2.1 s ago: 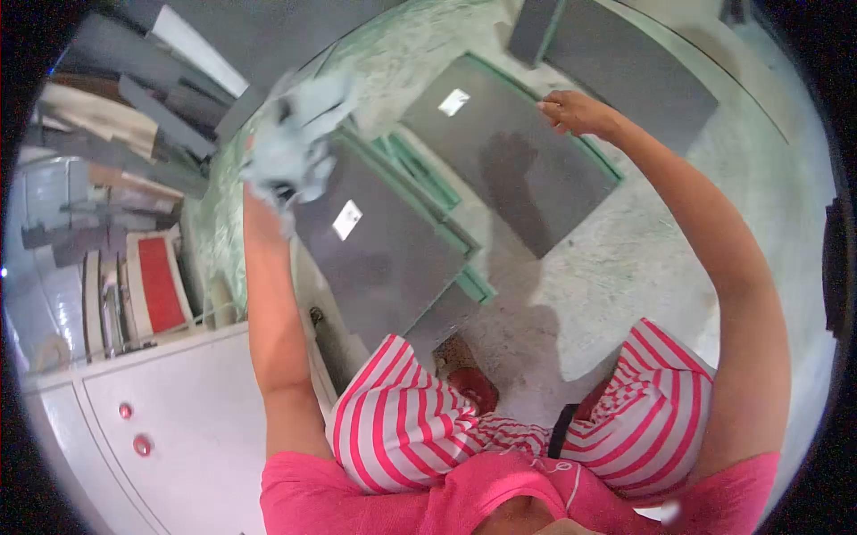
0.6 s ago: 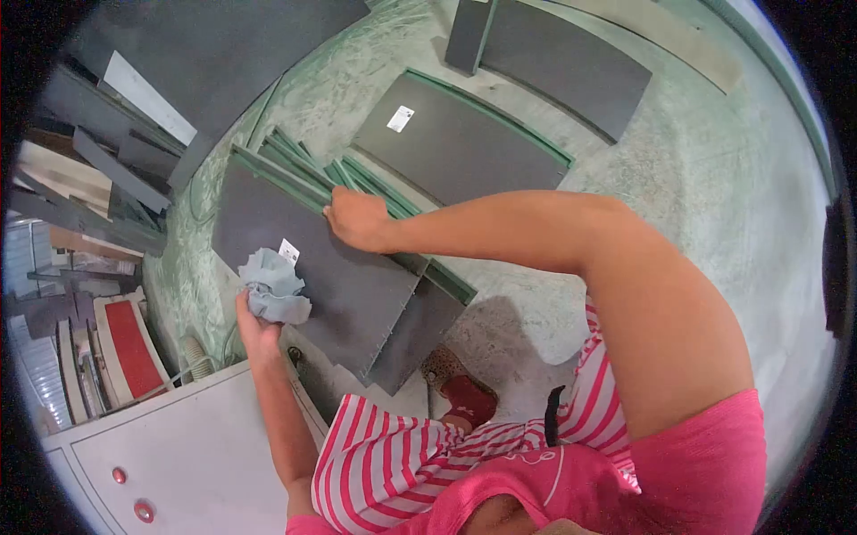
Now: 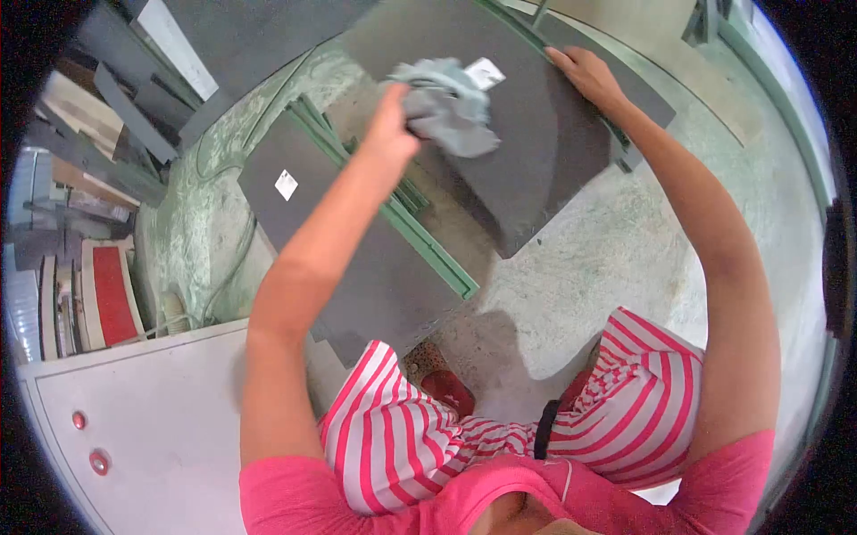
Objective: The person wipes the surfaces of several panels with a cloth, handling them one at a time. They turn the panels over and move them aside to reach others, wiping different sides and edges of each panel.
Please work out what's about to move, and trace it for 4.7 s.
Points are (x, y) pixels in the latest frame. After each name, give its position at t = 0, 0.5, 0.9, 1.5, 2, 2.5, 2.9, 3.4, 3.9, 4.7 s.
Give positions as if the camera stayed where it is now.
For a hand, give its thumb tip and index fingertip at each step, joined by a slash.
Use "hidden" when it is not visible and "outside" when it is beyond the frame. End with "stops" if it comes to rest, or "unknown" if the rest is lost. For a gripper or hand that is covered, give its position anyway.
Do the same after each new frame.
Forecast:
light blue-gray cloth: (446, 107) (487, 163) (468, 160) (472, 163) (312, 155) (286, 249) (288, 250) (283, 244) (303, 234) (454, 143)
short dark gray labeled panel: (493, 114) (519, 156) (497, 157) (497, 163) (490, 156) (490, 156) (490, 156) (490, 156) (490, 156) hidden
long dark gray labeled panel: (355, 251) (355, 251) (355, 251) (355, 251) (355, 251) (361, 240) (358, 238) (360, 241) (393, 232) (508, 145)
left hand: (403, 81)/(421, 80) (458, 145)/(465, 151) (441, 145)/(444, 152) (441, 146)/(443, 156) (276, 139)/(298, 138) (257, 236)/(272, 231) (257, 239)/(273, 229) (248, 231)/(261, 225) (267, 223)/(284, 213) (425, 121)/(436, 120)
right hand: (550, 50)/(559, 61) (556, 113)/(566, 119) (534, 122)/(544, 124) (534, 125)/(540, 124) (502, 121)/(514, 121) (381, 193)/(403, 192) (377, 193)/(405, 199) (371, 188)/(391, 195) (416, 161)/(429, 180) (551, 103)/(567, 120)

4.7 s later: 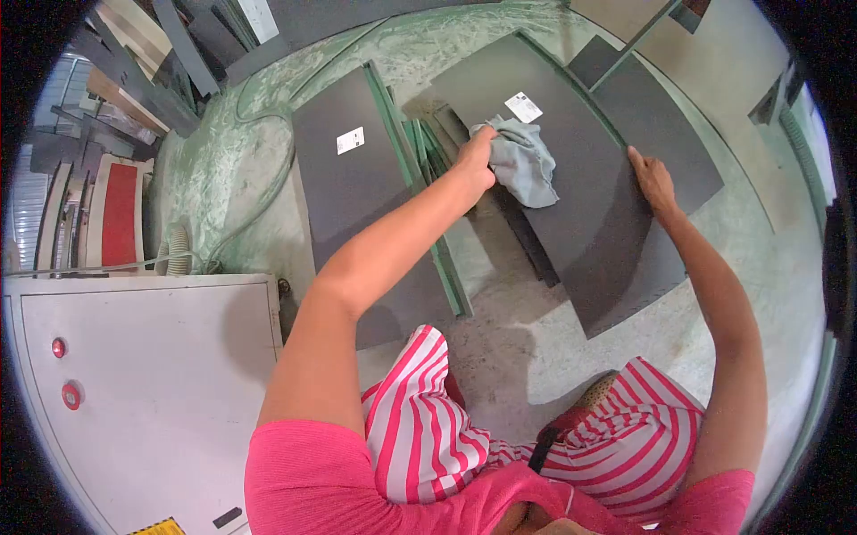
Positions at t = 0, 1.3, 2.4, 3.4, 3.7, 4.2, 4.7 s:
light blue-gray cloth: (521, 160) (521, 177) (323, 229) (350, 214) (449, 198) (526, 220) (525, 216)
long dark gray labeled panel: (573, 177) (568, 190) (551, 184) (551, 184) (551, 184) hidden hidden
long dark gray labeled panel: (364, 198) (364, 198) (380, 218) (444, 206) (512, 173) (555, 167) (557, 174)
left hand: (497, 128)/(508, 129) (500, 145)/(500, 150) (294, 210)/(313, 209) (312, 182)/(336, 180) (423, 155)/(438, 155) (515, 182)/(528, 186) (516, 181)/(526, 185)
right hand: (630, 149)/(637, 169) (610, 164)/(621, 167) (437, 203)/(453, 209) (507, 158)/(516, 180) (581, 143)/(584, 161) (623, 151)/(631, 163) (623, 162)/(632, 175)

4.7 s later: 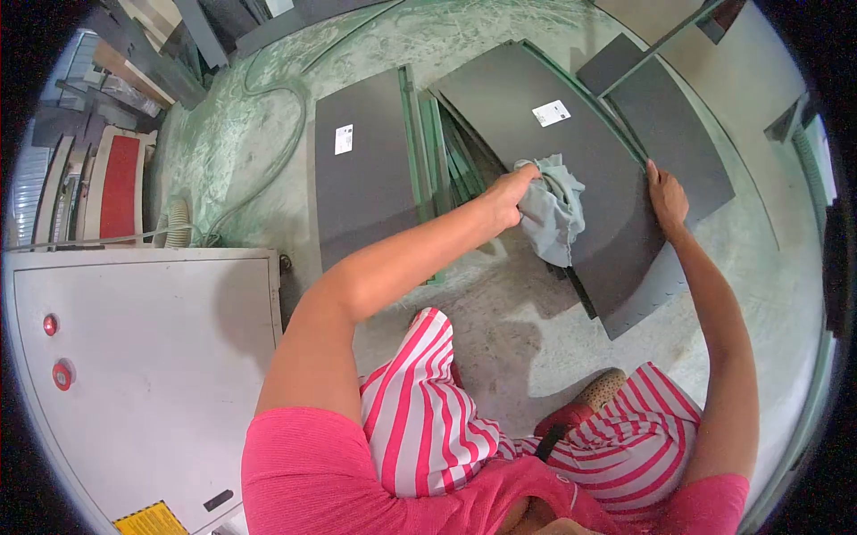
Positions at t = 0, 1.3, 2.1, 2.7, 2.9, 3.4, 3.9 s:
light blue-gray cloth: (550, 209) (541, 205) (500, 127) (563, 168) (567, 239) (535, 128) (598, 155)
long dark gray labeled panel: (580, 167) (577, 164) (563, 161) stops
left hand: (544, 171)/(554, 176) (536, 168)/(544, 171) (451, 125)/(449, 110) (488, 143)/(480, 117) stops
right hand: (651, 163)/(657, 177) (616, 162)/(625, 140) (515, 157)/(500, 125) (573, 206)/(562, 171) (586, 274)/(567, 240) (538, 155)/(536, 128) (586, 178)/(597, 149)

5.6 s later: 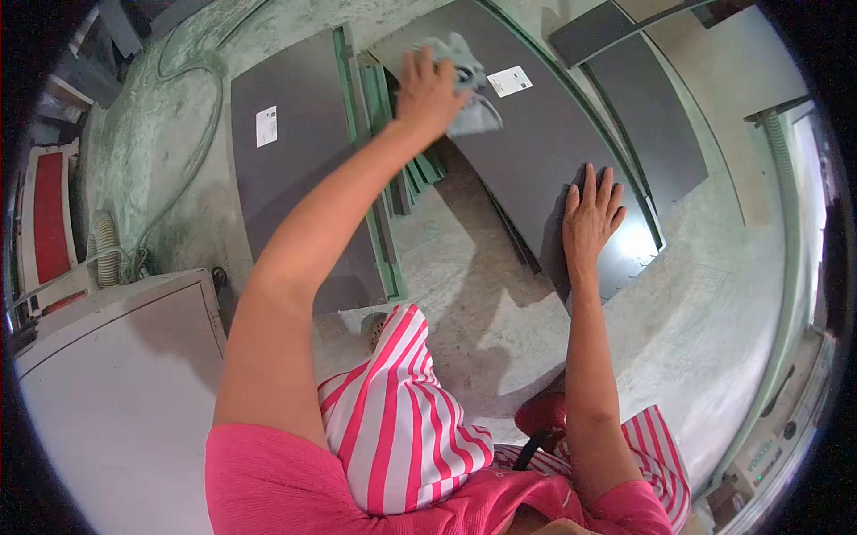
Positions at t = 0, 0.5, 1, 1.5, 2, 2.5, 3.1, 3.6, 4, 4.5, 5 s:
light blue-gray cloth: (458, 83) (505, 71) (522, 83) (547, 216) (444, 124) (219, 183) (228, 175) (206, 172) (261, 138) (483, 159) (482, 163)
long dark gray labeled panel: (303, 160) (303, 160) (303, 160) (303, 160) (303, 160) (311, 173) (307, 178) (314, 180) (384, 146) (554, 156) (535, 153)
left hand: (467, 93)/(449, 62) (512, 83)/(497, 52) (530, 99)/(523, 67) (532, 239)/(548, 202) (432, 119)/(421, 95) (192, 183)/(208, 163) (203, 174)/(220, 160) (179, 166)/(205, 156) (225, 123)/(256, 113) (451, 134)/(474, 138) (452, 140)/(476, 143)

